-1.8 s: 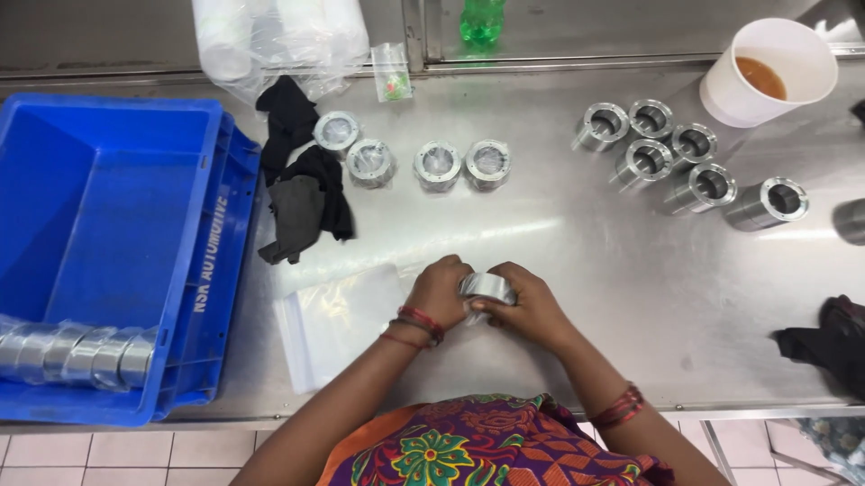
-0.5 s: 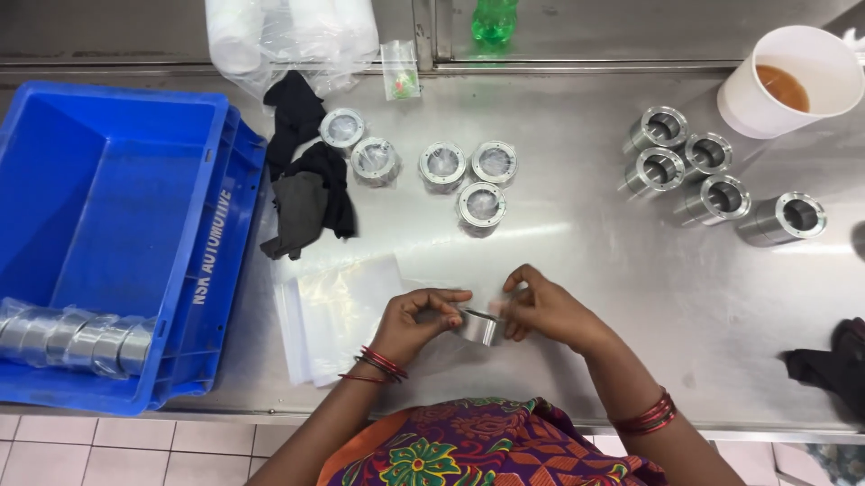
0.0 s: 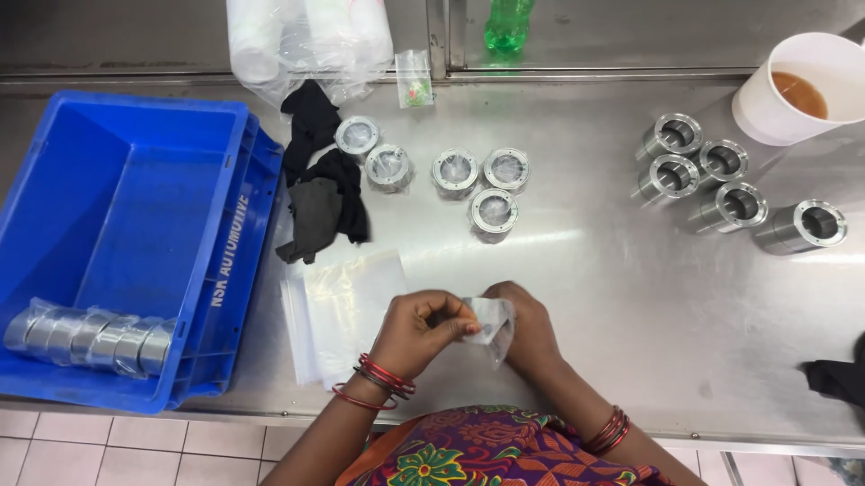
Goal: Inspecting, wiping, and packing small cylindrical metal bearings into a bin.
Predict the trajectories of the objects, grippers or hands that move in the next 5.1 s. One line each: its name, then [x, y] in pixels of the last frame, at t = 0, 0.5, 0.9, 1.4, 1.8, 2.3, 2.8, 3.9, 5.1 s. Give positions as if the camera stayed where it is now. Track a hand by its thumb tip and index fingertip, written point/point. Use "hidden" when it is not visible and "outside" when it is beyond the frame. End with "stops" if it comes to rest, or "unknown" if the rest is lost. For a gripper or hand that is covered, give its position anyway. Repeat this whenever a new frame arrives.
metal bearing: [487, 320] [494, 304] [557, 242] [535, 207] stops
metal bearing: [666, 181] [666, 181] [666, 181] [633, 227] [530, 311] [478, 316] [482, 306] [492, 141] [492, 141]
metal bearing: [670, 138] [670, 138] [670, 138] [670, 138] [670, 138] [670, 138] [670, 138] [664, 141] [487, 293]
left hand: [474, 323]/[473, 308] [485, 313]/[482, 298] [399, 321]/[404, 302] [460, 311]/[458, 313] [461, 308]/[458, 306] [470, 293]/[471, 291] [481, 310]/[470, 290] [462, 304]/[456, 305] [475, 319]/[470, 282]
right hand: [478, 325]/[489, 303] [488, 322]/[494, 298] [565, 280]/[569, 237] [603, 242]/[635, 215] [521, 333]/[526, 283] [465, 331]/[467, 279] [493, 324]/[491, 293] [651, 161]/[673, 107] [481, 307]/[496, 289]

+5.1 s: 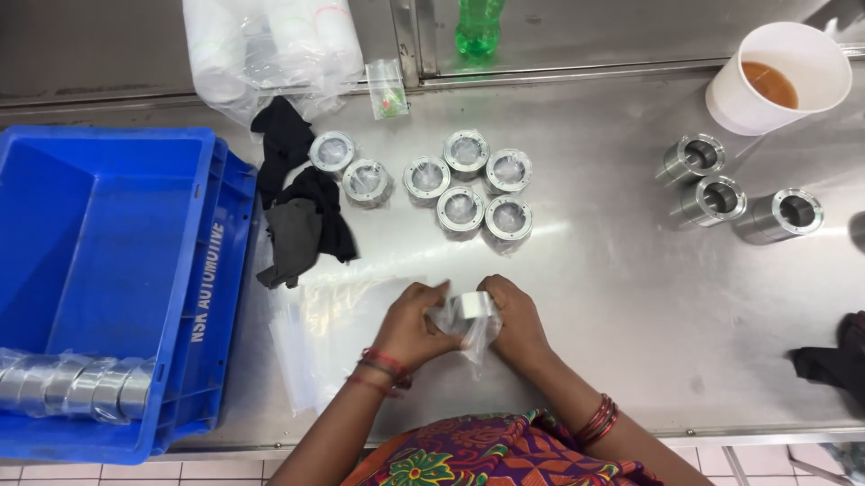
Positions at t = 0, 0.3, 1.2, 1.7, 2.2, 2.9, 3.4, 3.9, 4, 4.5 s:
metal bearing: [469, 309] [481, 313] [559, 216] stops
metal bearing: [692, 159] [692, 159] [626, 225] [448, 340] [429, 342] [503, 329] [470, 326] [467, 312] [470, 312] [572, 282]
left hand: [461, 333]/[454, 297] [469, 323]/[468, 307] [447, 331]/[446, 328] [453, 334]/[453, 332] [388, 299]/[383, 296] [454, 326]/[451, 322] [445, 303]/[443, 303] [464, 331]/[462, 293] [459, 319]/[464, 295] [408, 326]/[412, 314]
right hand: [467, 320]/[481, 301] [480, 337]/[481, 312] [616, 245]/[622, 213] [494, 313]/[496, 309] [417, 351]/[445, 301] [503, 328]/[511, 295] [471, 351]/[464, 297] [469, 323]/[483, 301] [478, 333]/[480, 304] [557, 310]/[577, 276]

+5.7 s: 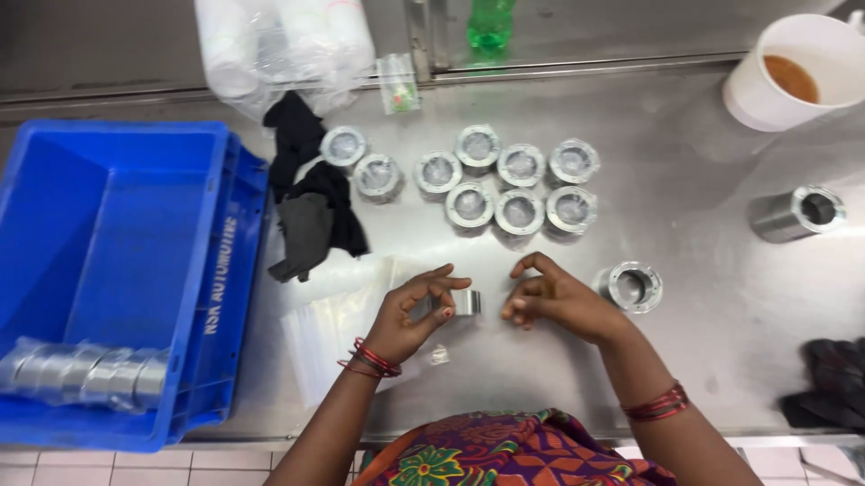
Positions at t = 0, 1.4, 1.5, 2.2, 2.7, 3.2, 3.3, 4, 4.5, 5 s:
metal bearing: [461, 302] [495, 256] [469, 247] stops
metal bearing: [631, 286] [631, 286] [631, 286] [546, 330] [486, 335] [486, 317] [486, 316] [564, 251] stops
metal bearing: hidden [726, 280] [726, 280] [726, 280] [726, 280] [726, 280] [726, 280] [726, 280] [552, 333] [437, 334]
left hand: [454, 313]/[450, 309] [442, 316]/[438, 308] [434, 317]/[431, 312] [472, 330]/[467, 327] [473, 327]/[467, 324] [479, 339]/[475, 300] [474, 326]/[479, 302] [442, 348]/[446, 336] [459, 339]/[458, 336] [443, 321]/[440, 319]
right hand: [510, 305]/[511, 282] [510, 306]/[509, 252] [513, 293]/[521, 236] [535, 363]/[538, 295] [488, 360]/[485, 314] [493, 322]/[498, 303] [499, 347]/[491, 305] [597, 312]/[612, 281] [549, 348]/[564, 293] [504, 343]/[498, 314]

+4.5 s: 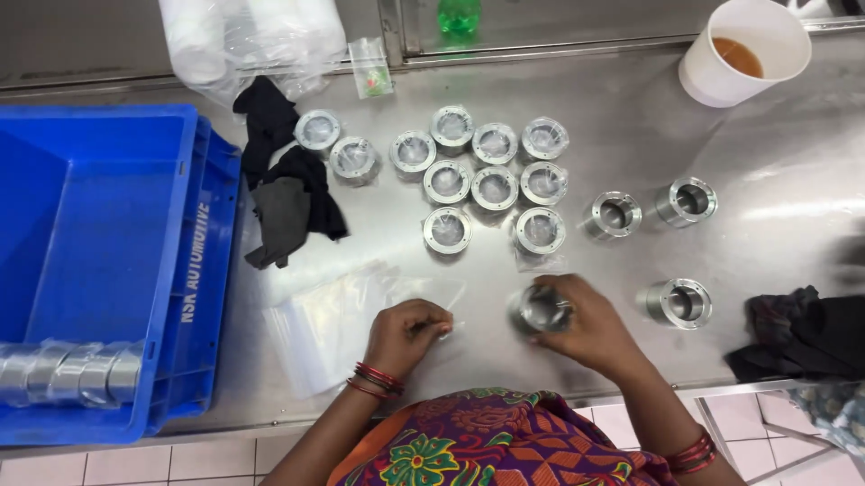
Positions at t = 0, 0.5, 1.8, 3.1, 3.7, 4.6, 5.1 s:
metal bearing: [541, 309] [432, 312] [447, 307] [497, 313] [545, 295] [539, 246] [539, 246]
metal bearing: [612, 216] [612, 216] [612, 216] [612, 216] [612, 216] [503, 321] [479, 326]
left hand: [447, 324]/[446, 321] [431, 307]/[428, 304] [401, 302]/[402, 302] [488, 326]/[483, 305] [416, 336]/[419, 315] [453, 334]/[452, 327] [452, 310]/[450, 309]
right hand: [535, 329]/[548, 275] [491, 326]/[485, 299] [442, 343]/[446, 282] [501, 317]/[494, 313] [518, 319]/[577, 238] [507, 349]/[507, 298] [476, 348]/[469, 287]

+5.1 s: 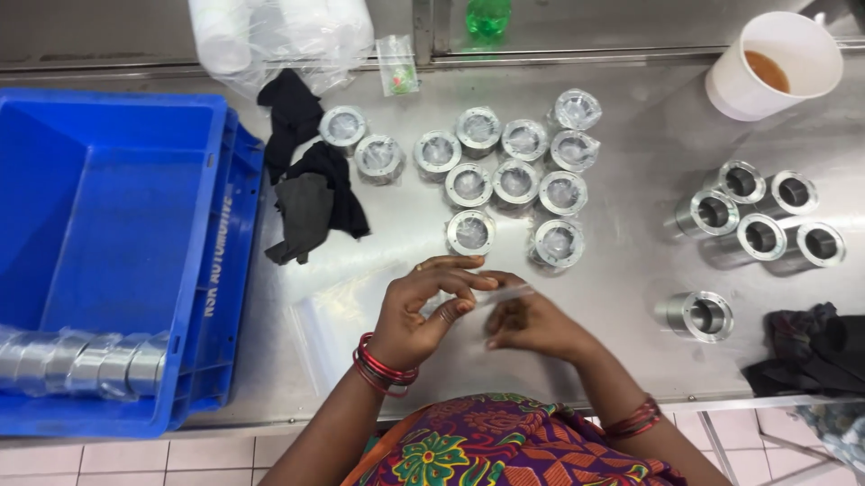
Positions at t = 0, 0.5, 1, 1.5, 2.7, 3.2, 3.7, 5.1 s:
metal bearing: [477, 130] [477, 130] [477, 130] [477, 130] [477, 130] [477, 130] [477, 130] [500, 125]
metal bearing: [557, 243] [557, 243] [557, 243] [557, 243] [557, 243] [557, 243] [557, 243] [530, 233]
metal bearing: [489, 321] [466, 316] [498, 317] [614, 267] [600, 234] [600, 234] [600, 234] [607, 228]
metal bearing: [699, 316] [699, 316] [699, 316] [699, 316] [564, 335] [516, 334] [499, 308] [568, 273]
metal bearing: [523, 140] [523, 140] [523, 140] [523, 140] [523, 140] [523, 140] [523, 140] [540, 138]
left hand: [470, 304]/[468, 303] [451, 331]/[440, 282] [483, 332]/[479, 306] unknown
right hand: [488, 342]/[481, 283] [477, 311]/[485, 298] [492, 336]/[502, 311] [609, 312]/[607, 270] [563, 361]/[575, 297] [502, 347]/[507, 287] [505, 320]/[510, 301] [540, 308]/[624, 222]

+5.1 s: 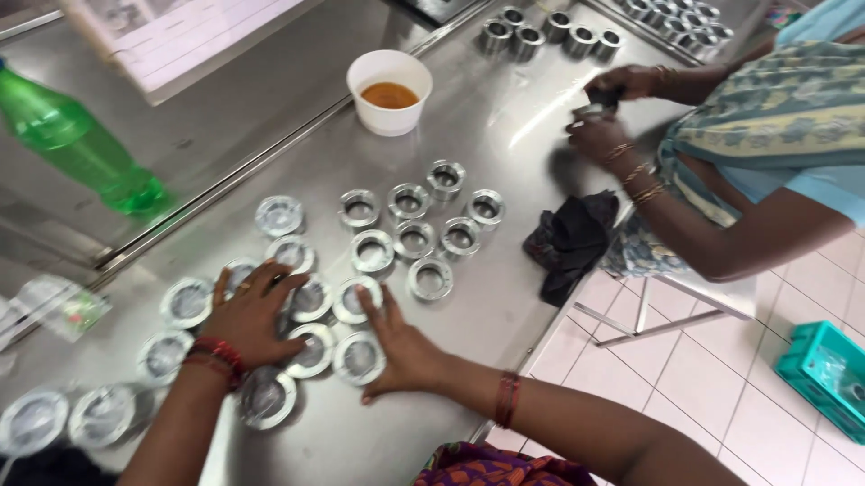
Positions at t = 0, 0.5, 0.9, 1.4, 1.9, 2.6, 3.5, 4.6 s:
metal bearing: [189, 302] [161, 305] [142, 307] stops
metal bearing: [308, 297] [241, 299] stops
metal bearing: [309, 350] [234, 352] stops
metal bearing: [357, 300] [300, 313] [285, 312] stops
metal bearing: [359, 358] [295, 368] [282, 364] stops
metal bearing: [430, 279] [430, 279] [430, 279] [405, 303] [339, 446] outside [311, 431] [298, 403]
metal bearing: [372, 250] [372, 250] [372, 250] [372, 250] [372, 250] [372, 250] [372, 250] [368, 445]
metal bearing: [241, 279] [203, 273] stops
left hand: [305, 347]/[305, 276] [213, 376]/[203, 331] outside/[288, 484] outside outside outside outside outside
right hand: [366, 403]/[365, 284] [304, 404]/[294, 315] [383, 411]/[364, 364] [391, 332]/[423, 273] [345, 476]/[328, 393] outside/[292, 466] [319, 444]/[299, 422] [367, 475]/[346, 428]

